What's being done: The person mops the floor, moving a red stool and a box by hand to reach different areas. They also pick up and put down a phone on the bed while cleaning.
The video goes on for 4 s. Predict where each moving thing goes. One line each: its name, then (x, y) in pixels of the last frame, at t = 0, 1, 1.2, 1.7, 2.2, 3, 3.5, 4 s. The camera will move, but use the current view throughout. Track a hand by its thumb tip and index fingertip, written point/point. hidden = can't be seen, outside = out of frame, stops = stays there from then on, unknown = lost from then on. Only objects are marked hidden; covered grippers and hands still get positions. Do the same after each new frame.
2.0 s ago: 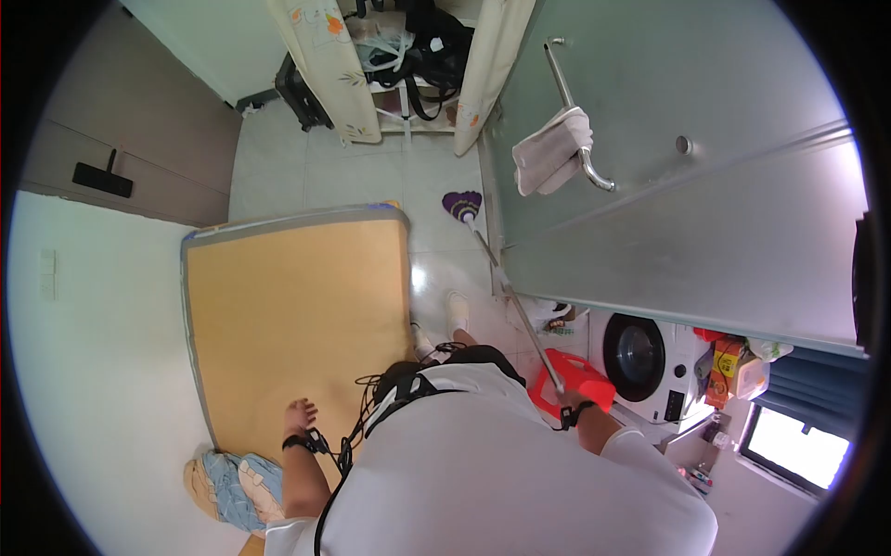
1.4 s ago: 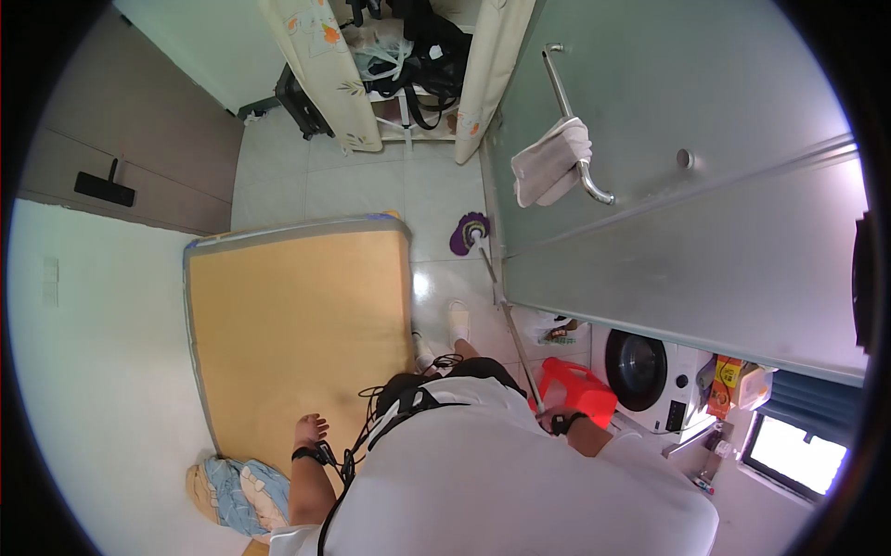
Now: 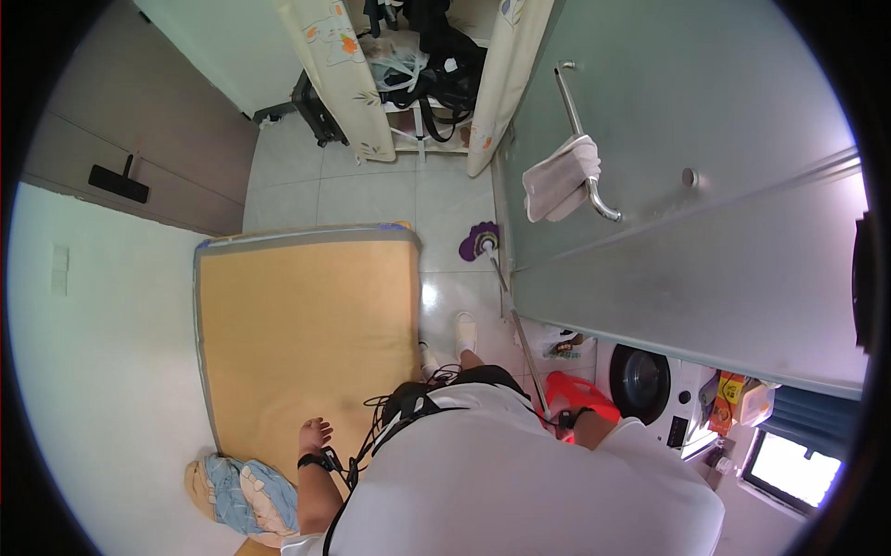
purple mop with metal handle: (511, 309) (521, 329) (520, 334) (490, 239) (500, 287) (472, 244) (474, 249) (500, 286)
left hand: (317, 421)/(322, 420) (321, 426)/(326, 427) (323, 425)/(328, 424) (318, 432)/(323, 431) (324, 427)/(329, 427) (316, 427)/(320, 426) (324, 438)/(330, 437) (325, 415)/(330, 414)
right hand: (540, 410)/(538, 415) (573, 416)/(574, 423) (565, 419)/(568, 425) (526, 309)/(535, 311) (565, 391)/(570, 390) (523, 310)/(534, 314) (535, 332)/(544, 334) (569, 373)/(572, 368)

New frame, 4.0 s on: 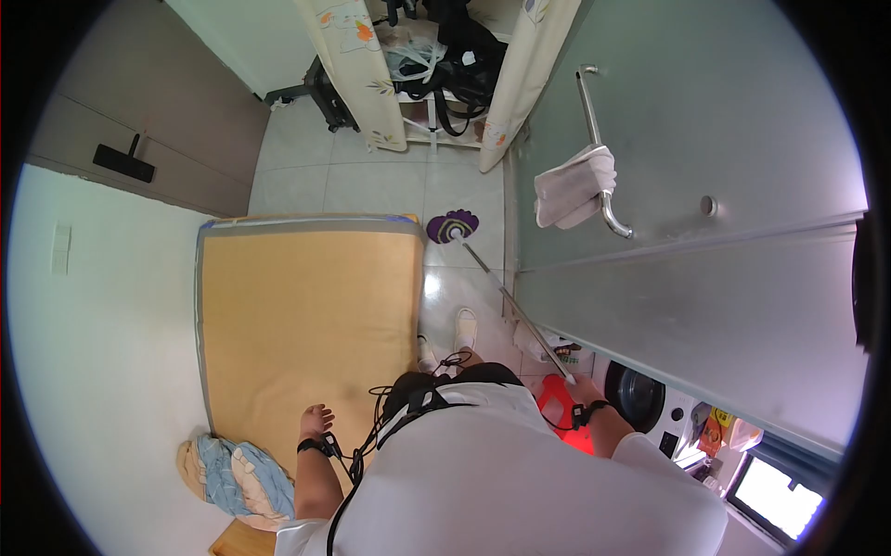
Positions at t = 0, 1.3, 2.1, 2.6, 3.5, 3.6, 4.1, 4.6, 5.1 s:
purple mop with metal handle: (503, 289) (490, 219) (385, 131) (340, 116) (421, 127) (414, 131) (356, 147) (424, 125) (427, 144)
left hand: (319, 407)/(324, 406) (296, 313)/(302, 316) (305, 354)/(313, 354) (373, 368)/(382, 369) (344, 342)/(352, 343) (347, 348)/(356, 350) (357, 372)/(366, 374) (357, 353)/(366, 354) (335, 358)/(343, 358)
right hand: (565, 383)/(568, 378) (548, 286)/(551, 302) (450, 133)/(466, 138) (396, 106)/(408, 106) (505, 84)/(513, 82) (495, 94)/(503, 92) (423, 127)/(437, 126) (501, 70)/(511, 65) (510, 100)/(527, 96)

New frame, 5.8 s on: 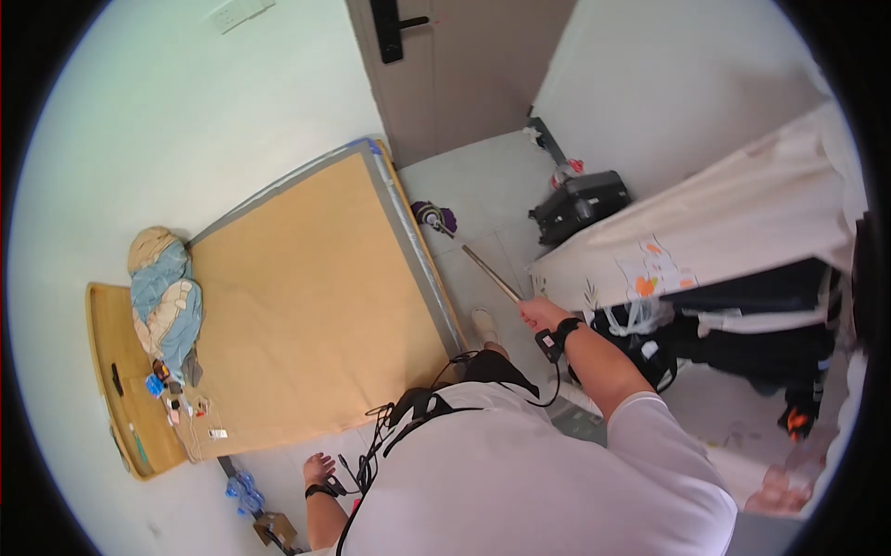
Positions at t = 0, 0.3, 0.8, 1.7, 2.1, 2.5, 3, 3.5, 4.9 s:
purple mop with metal handle: (480, 263) (462, 206) (474, 225) (499, 271) (461, 198) (487, 231) (533, 313) (497, 242) (522, 272)
left hand: (318, 454)/(322, 453) (347, 479)/(351, 477) (396, 497)/(402, 495) (365, 468)/(369, 465) (400, 498)/(403, 494) (410, 499)/(408, 499) (344, 442)/(348, 440) (365, 472)/(370, 469) (353, 445)/(356, 443)
right hand: (517, 303)/(522, 315) (492, 243)/(498, 255) (526, 276)/(533, 277) (569, 340)/(574, 348) (495, 231)/(502, 241) (552, 289)/(562, 294) (608, 367)/(611, 372) (563, 316)/(558, 313) (579, 342)/(576, 341)

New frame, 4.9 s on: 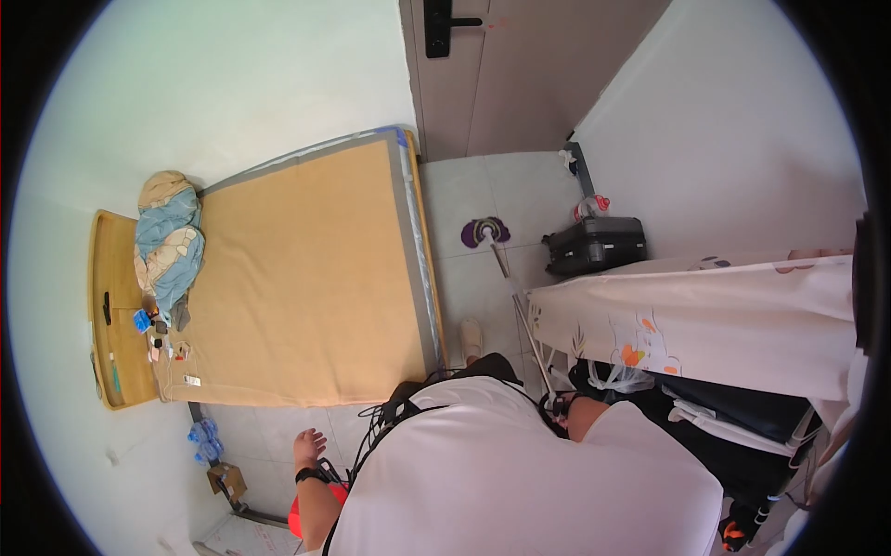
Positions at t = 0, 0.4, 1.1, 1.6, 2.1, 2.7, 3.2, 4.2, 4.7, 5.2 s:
purple mop with metal handle: (517, 302) (501, 218) (526, 327) (524, 310) (514, 209) (531, 313) (531, 299) (526, 309) (523, 295) (495, 216)
left hand: (310, 431)/(315, 430) (328, 457)/(333, 455) (316, 435)/(321, 434) (317, 431)/(321, 430) (330, 455)/(335, 452) (320, 435)/(325, 435) (319, 428)/(324, 427) (329, 444)/(334, 442) (324, 435)/(328, 433) (334, 461)/(339, 458)
right hand: (554, 386)/(552, 383) (531, 292)/(536, 296) (555, 423)/(563, 419) (547, 400)/(548, 407) (532, 255)/(540, 265) (561, 410)/(566, 408) (560, 402)/(562, 398) (562, 414)/(566, 410) (562, 397)/(564, 393) (516, 274)/(527, 274)

